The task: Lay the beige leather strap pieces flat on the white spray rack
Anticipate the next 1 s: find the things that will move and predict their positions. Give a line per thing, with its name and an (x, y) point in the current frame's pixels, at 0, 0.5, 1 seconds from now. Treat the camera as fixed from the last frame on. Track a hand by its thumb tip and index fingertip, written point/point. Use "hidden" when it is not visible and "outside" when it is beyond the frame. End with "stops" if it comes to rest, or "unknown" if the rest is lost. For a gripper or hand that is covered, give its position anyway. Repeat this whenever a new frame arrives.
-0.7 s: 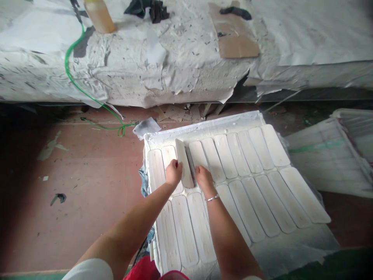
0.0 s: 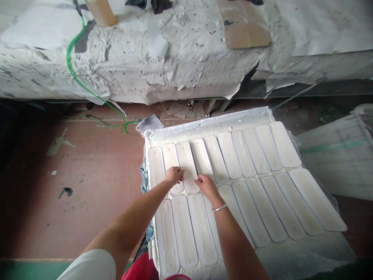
left hand: (183, 171)/(182, 176) (184, 169)/(182, 175) (186, 168)/(184, 155)
right hand: (195, 180)/(196, 182) (196, 177)/(196, 178) (197, 169)/(201, 159)

